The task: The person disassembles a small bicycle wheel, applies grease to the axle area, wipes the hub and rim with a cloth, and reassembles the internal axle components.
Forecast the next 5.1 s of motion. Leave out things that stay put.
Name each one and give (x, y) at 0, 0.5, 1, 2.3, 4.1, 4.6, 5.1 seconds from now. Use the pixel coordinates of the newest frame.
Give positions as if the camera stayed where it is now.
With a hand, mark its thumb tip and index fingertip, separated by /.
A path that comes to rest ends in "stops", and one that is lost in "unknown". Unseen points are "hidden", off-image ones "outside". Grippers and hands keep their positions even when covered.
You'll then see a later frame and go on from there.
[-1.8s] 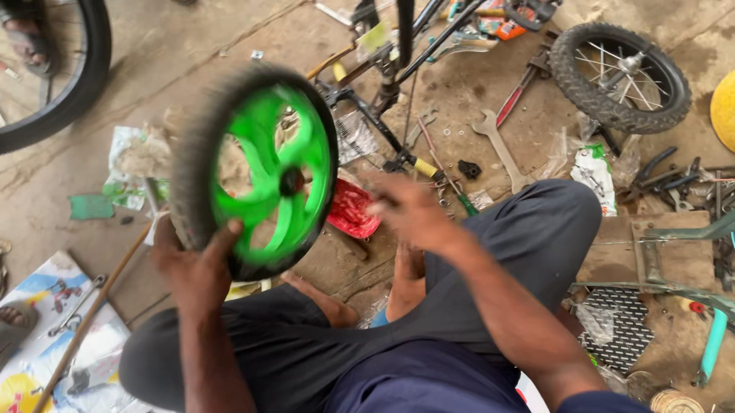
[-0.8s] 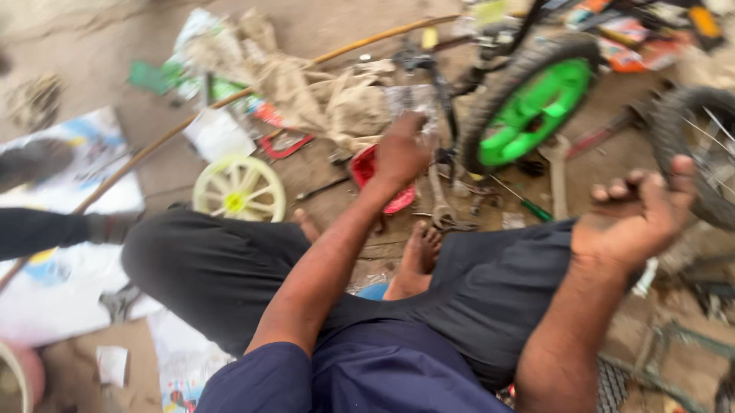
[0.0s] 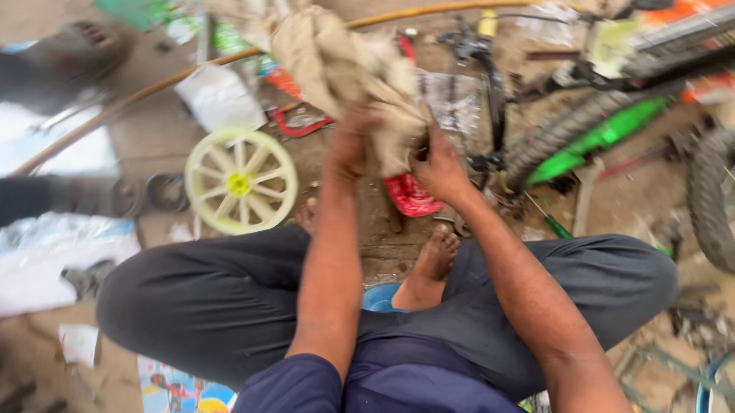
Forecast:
beige cloth rag: (345, 75) (325, 109) (339, 94) (277, 141) stops
tub of red grease: (413, 193) (413, 193) (413, 193) (541, 228) (626, 239) stops
grimy plastic jar: outside outside outside outside outside (599, 265) (453, 165)
round tan jar lid: outside outside outside outside outside (602, 250) (454, 124)
left hand: (388, 122)/(393, 107) (344, 115)/(355, 114) (322, 100)/(335, 102) (366, 126)/(345, 106) (251, 107)/(243, 82) (492, 257)/(493, 189) (471, 125)/(491, 130)
right hand: (415, 161)/(418, 136) (357, 184)/(351, 175) (355, 160)/(352, 149) (530, 262)/(530, 207) outside (493, 303)/(530, 258) (469, 229)/(435, 182)

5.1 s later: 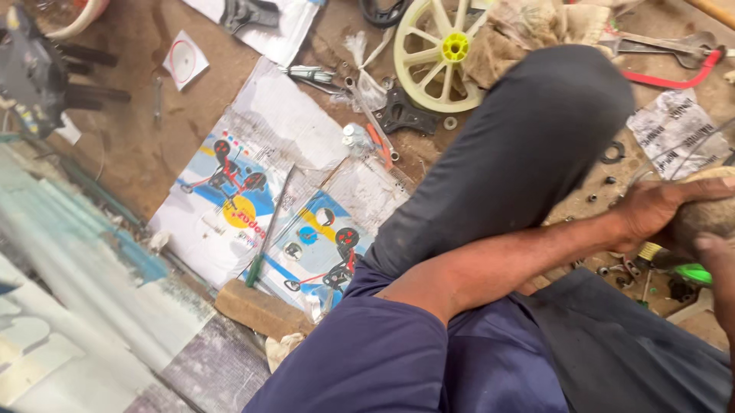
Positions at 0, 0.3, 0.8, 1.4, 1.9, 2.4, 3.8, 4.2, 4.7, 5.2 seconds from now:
grimy plastic jar: (703, 218) (648, 251) (607, 220) (600, 227) (602, 224) (565, 227) (572, 247) (572, 248) (616, 269) (622, 276)
round tan jar lid: (712, 179) (667, 259) (603, 231) (594, 238) (621, 251) (558, 184) stops
clear packet of ball bearings: hidden hidden hidden hidden (570, 222) hidden hidden (565, 249) (597, 245) (583, 251)
left hand: (710, 189)/(714, 206) (671, 198)/(685, 225) (588, 179)/(592, 189) (576, 193)/(568, 201) (579, 171)/(594, 199) (557, 196)/(549, 213) (565, 235)/(553, 209) (563, 215)/(556, 198) (614, 227)/(614, 237) (623, 244)/(589, 233)
right hand: (635, 280)/(642, 218) (642, 308)/(636, 242) (641, 241)/(681, 223) (562, 254)/(611, 220) (623, 252)/(665, 241) (525, 234)/(521, 223) (526, 242)/(528, 242) (567, 251)/(567, 234) (595, 253)/(612, 233) (583, 233)/(577, 232)

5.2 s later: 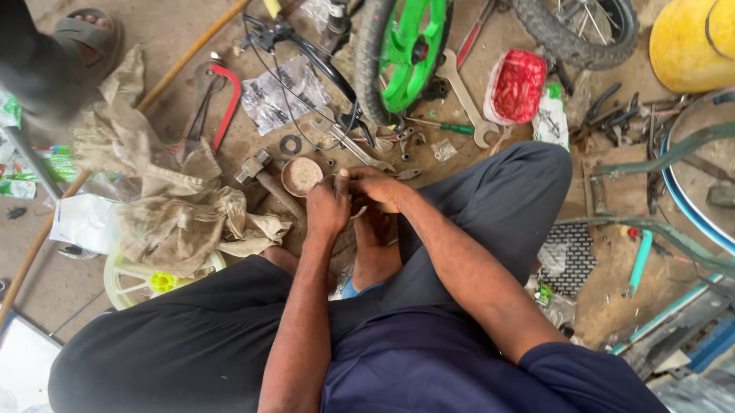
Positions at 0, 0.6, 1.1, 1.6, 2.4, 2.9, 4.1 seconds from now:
grimy plastic jar: (354, 202) (350, 204) (349, 203) (350, 201) (345, 202) (342, 203) (330, 194)
clear packet of ball bearings: (354, 193) (350, 203) (358, 201) (361, 191) (344, 197) (345, 200) (348, 215)
left hand: (345, 171)/(338, 185) (338, 182)/(334, 182) (340, 184)/(335, 183) (333, 184)/(325, 187) (333, 185)/(329, 183) (327, 186)/(326, 187) (288, 174)/(291, 165)
right hand: (341, 185)/(341, 188) (340, 185)/(340, 192) (347, 185)/(345, 190) (357, 179)/(354, 183) (341, 186)/(342, 187) (345, 183)/(342, 189) (348, 211)/(350, 212)

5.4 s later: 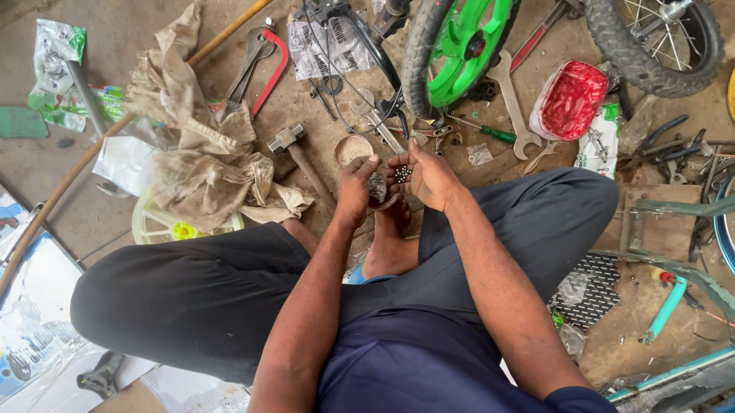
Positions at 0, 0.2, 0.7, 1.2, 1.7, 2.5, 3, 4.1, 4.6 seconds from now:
green wheel with black tire: (462, 44) (462, 44) (462, 44) (462, 44) (462, 44) (462, 44) (462, 44) (313, 175) (288, 155)
grimy plastic jar: (381, 190) (383, 192) (387, 193) (386, 193) (381, 186) (473, 170) hidden hidden hidden
handful of steel ball bearings: (402, 173) (403, 173) (397, 178) hidden hidden (495, 119) (489, 99) (369, 154) (343, 163)
left hand: (374, 158)/(380, 162) (368, 155)/(379, 162) (377, 180)/(375, 155) (380, 182)/(378, 163) (381, 185)/(379, 167) (464, 171)/(457, 159) (395, 72)/(384, 82) (283, 168)/(261, 141) (276, 155)/(243, 141)
right hand: (415, 140)/(395, 161) (413, 141)/(393, 161) (391, 162)/(386, 169) (389, 181)/(387, 180) (390, 179)/(389, 178) (527, 97)/(503, 99) (532, 74)/(500, 79) (375, 157)/(364, 143) (348, 162)/(339, 154)

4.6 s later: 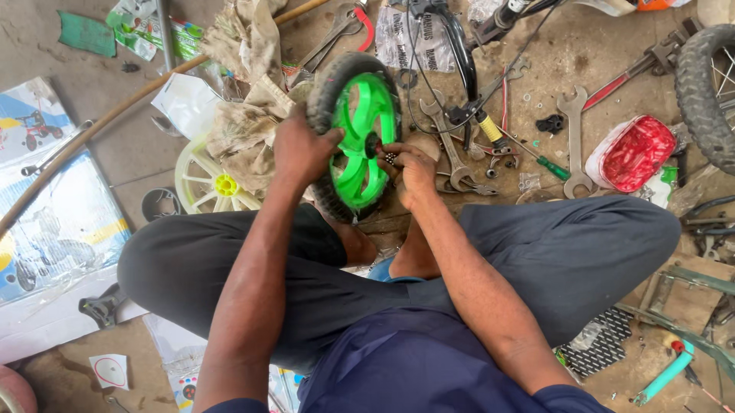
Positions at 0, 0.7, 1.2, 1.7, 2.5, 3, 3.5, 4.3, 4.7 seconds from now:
green wheel with black tire: (358, 138) (369, 133) (372, 134) (372, 134) (375, 135) (387, 137) (383, 118) (380, 125) (380, 129)
handful of steel ball bearings: (390, 157) (389, 146) (387, 147) (388, 147) (410, 143) (423, 141) (397, 148) (382, 143) (381, 147)
left hand: (338, 132)/(309, 108) (353, 126)/(322, 88) (353, 126)/(323, 87) (354, 126)/(326, 91) (357, 126)/(328, 87) (361, 135)/(309, 66) (359, 130)/(318, 76) (358, 130)/(332, 81) (358, 132)/(327, 81)
right hand: (396, 157)/(389, 147) (392, 148)/(393, 140) (392, 149)/(394, 141) (391, 147)/(395, 141) (393, 148)/(396, 144) (430, 145)/(427, 132) (404, 149)/(398, 138) (390, 146)/(389, 135) (387, 148)/(389, 139)

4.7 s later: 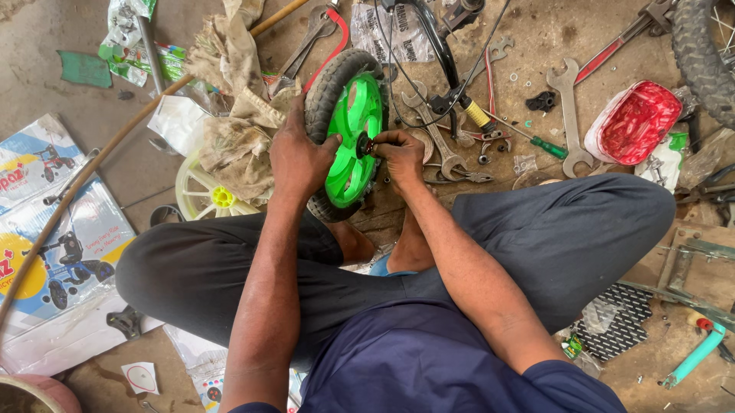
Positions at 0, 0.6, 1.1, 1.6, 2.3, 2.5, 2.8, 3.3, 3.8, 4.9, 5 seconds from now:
green wheel with black tire: (347, 135) (348, 137) (359, 132) (343, 135) (341, 137) (341, 138) (342, 137) (343, 137) (340, 135) (355, 119) (343, 148)
handful of steel ball bearings: (370, 147) (386, 143) (399, 139) (378, 148) (366, 147) (365, 147) (365, 146) hidden hidden hidden hidden
left hand: (337, 137)/(298, 92) (341, 139)/(300, 91) (345, 143)/(291, 96) (337, 143)/(294, 106) (334, 146)/(297, 108) (333, 147)/(297, 108) (333, 146)/(295, 107) (333, 147)/(298, 107) (332, 145)/(293, 108) (317, 163)/(309, 116) (329, 180)/(356, 153)
right hand: (376, 147)/(376, 138) (375, 145)/(378, 138) (407, 146)/(401, 133) (387, 151)/(379, 141) (374, 146)/(373, 139) (372, 150)/(373, 141) (371, 147)/(372, 138) (371, 144)/(369, 136) (370, 143)/(368, 136) (459, 83)/(463, 71) (488, 84)/(494, 69)

